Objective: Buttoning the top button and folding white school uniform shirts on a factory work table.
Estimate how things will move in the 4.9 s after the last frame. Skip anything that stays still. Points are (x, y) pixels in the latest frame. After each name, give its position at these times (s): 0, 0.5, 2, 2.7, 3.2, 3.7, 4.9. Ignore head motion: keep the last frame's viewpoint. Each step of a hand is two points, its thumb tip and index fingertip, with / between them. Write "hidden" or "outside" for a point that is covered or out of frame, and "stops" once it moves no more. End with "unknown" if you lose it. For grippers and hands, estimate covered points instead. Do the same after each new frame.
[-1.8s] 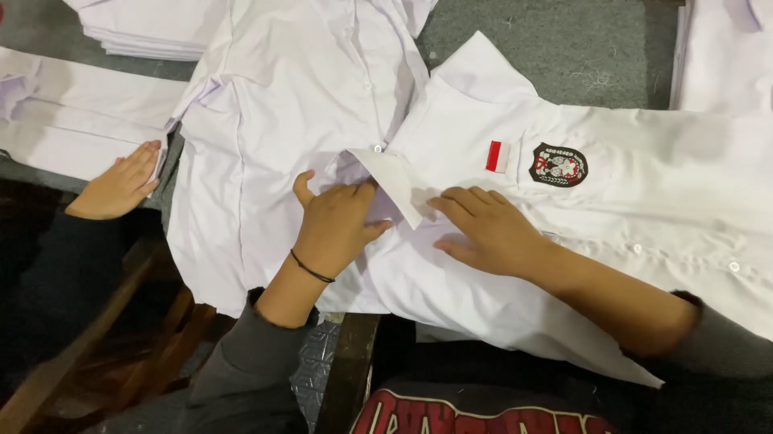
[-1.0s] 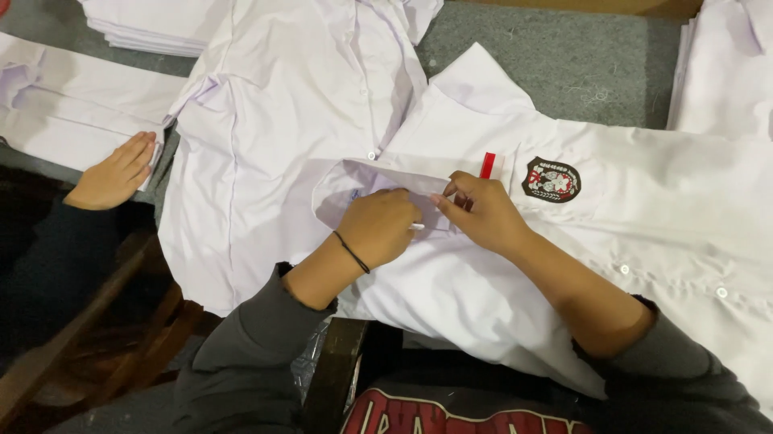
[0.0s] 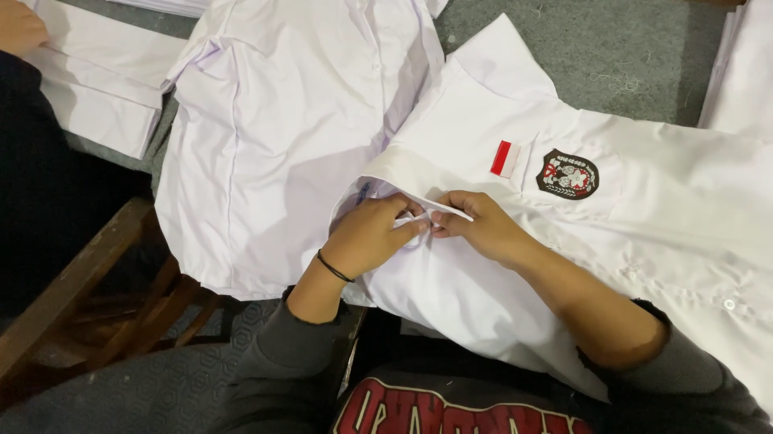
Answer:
left hand: (419, 225)/(417, 215) (422, 221)/(410, 211) (423, 222)/(408, 212) (413, 209)/(409, 209) (413, 212)/(421, 205) (410, 209)/(422, 201) (407, 212)/(412, 214)

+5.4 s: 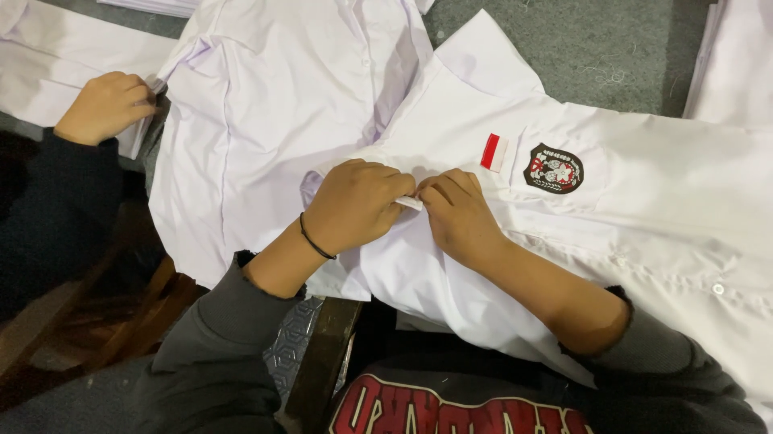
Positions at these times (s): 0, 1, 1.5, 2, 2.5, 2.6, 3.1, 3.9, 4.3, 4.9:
left hand: (394, 198)/(404, 197) (389, 197)/(399, 207) (393, 192)/(410, 203) (390, 195)/(405, 204) (357, 198)/(382, 204) (360, 214)/(382, 209) (478, 237)/(480, 237) (478, 208)/(474, 210) (474, 211)/(470, 214) (472, 209)/(468, 212)
right hand: (430, 200)/(426, 202) (423, 203)/(421, 198) (426, 201)/(422, 197) (429, 201)/(424, 194) (450, 226)/(449, 210) (466, 230)/(466, 218) (520, 227)/(518, 224) (480, 227)/(484, 222) (474, 224)/(478, 222) (477, 218)/(485, 221)

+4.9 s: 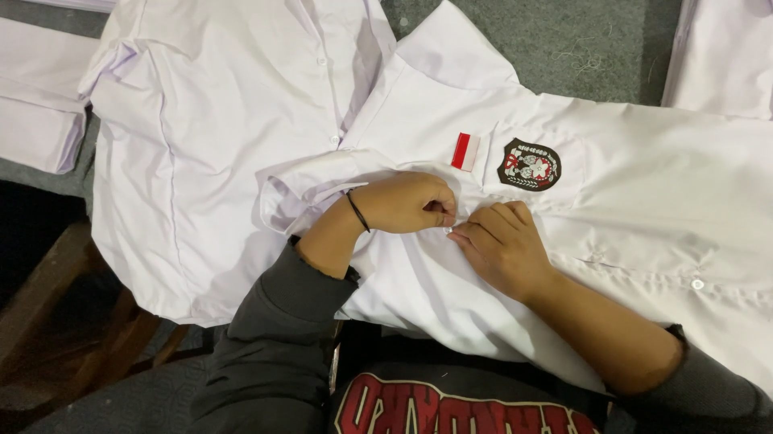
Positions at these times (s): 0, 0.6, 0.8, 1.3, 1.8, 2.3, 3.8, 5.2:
white uniform shirt with crest and flag patch: (536, 231) (538, 236) (543, 241) (542, 243) (541, 245) (542, 246) (550, 248) (554, 245)
left hand: (448, 222)/(444, 224) (451, 232)/(447, 222) (446, 239)/(449, 228) (442, 233)/(447, 233) (449, 229)/(447, 239) (443, 225)/(451, 236) (448, 245)/(455, 243) (531, 239)/(525, 239)
right hand: (453, 232)/(462, 233) (455, 232)/(466, 234) (458, 235)/(468, 237) (458, 234)/(466, 236) (463, 233)/(465, 231) (463, 233)/(463, 231) (566, 260)/(567, 256) (624, 255)/(620, 253)

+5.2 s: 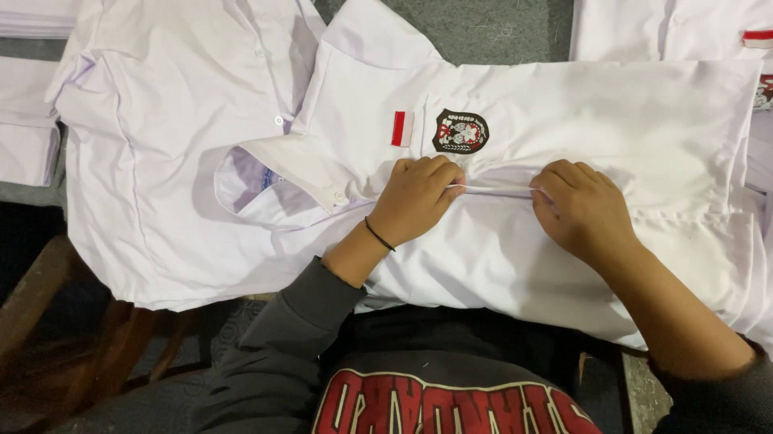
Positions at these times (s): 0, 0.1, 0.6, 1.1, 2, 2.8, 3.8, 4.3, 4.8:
left hand: (459, 187)/(455, 189) (459, 187)/(457, 188) (460, 196)/(455, 191) (453, 185)/(449, 193) (461, 198)/(456, 190) (455, 206)/(459, 194) (449, 202)/(450, 209) (445, 202)/(449, 211) (456, 208)/(456, 197)
right hand: (542, 191)/(539, 189) (550, 189)/(547, 186) (500, 214)/(499, 214) (464, 206)/(467, 197) (458, 205)/(461, 201) (466, 196)/(469, 197) (463, 196)/(470, 200) (464, 198)/(469, 202) (475, 198)/(470, 205)

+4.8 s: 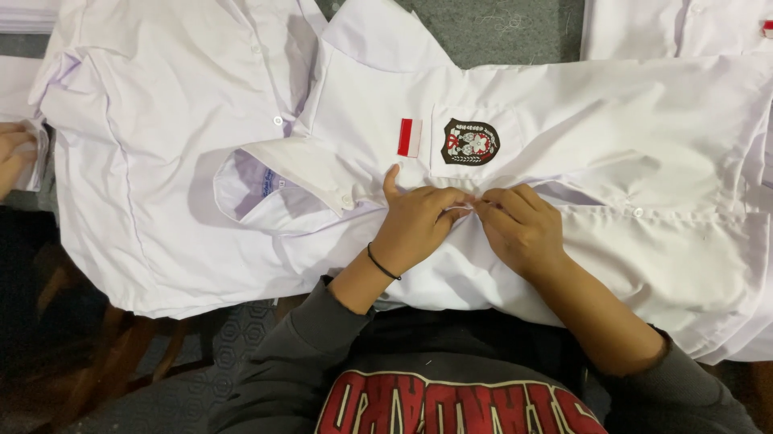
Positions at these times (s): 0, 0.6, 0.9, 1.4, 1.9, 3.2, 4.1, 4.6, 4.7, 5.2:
white uniform shirt with crest and flag patch: (489, 199) (489, 199) (493, 203) (505, 204) (500, 205) (493, 210) (509, 207) (503, 207) stops
left hand: (467, 212)/(466, 200) (466, 210)/(466, 203) (465, 212)/(467, 212) (460, 211)/(469, 199) (383, 209)/(383, 187) (295, 208)/(317, 201) (465, 213)/(466, 206) stops
right hand: (487, 202)/(481, 210) (482, 206)/(482, 210) (554, 196)/(553, 185) (717, 194)/(707, 170) (721, 197)/(714, 175) (518, 225)/(506, 223) (515, 227)/(515, 222) (477, 218)/(478, 207) stops

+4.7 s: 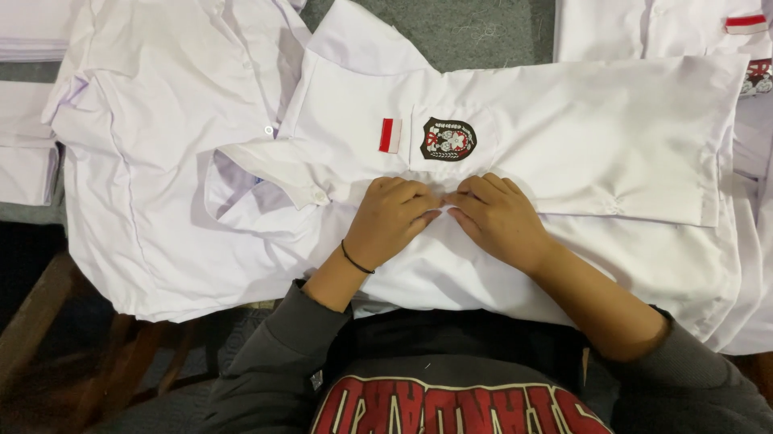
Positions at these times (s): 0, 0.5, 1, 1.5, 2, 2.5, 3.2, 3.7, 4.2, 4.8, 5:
left hand: (440, 212)/(436, 204) (440, 211)/(442, 201) (438, 205)/(440, 207) (441, 207)/(441, 203) (440, 207)/(442, 205) (435, 209)/(436, 214) (437, 212)/(435, 202) (438, 211)/(438, 204) (416, 217)/(430, 199) (508, 220)/(518, 201) (517, 201)/(517, 203)
right hand: (453, 209)/(453, 200) (452, 207)/(450, 200) (453, 207)/(452, 203) (451, 205)/(449, 201) (452, 203)/(450, 201) (453, 202)/(452, 200) (451, 209)/(450, 201) (452, 210)/(451, 204) (490, 213)/(482, 201) (551, 204)/(557, 209) (547, 202)/(566, 219)

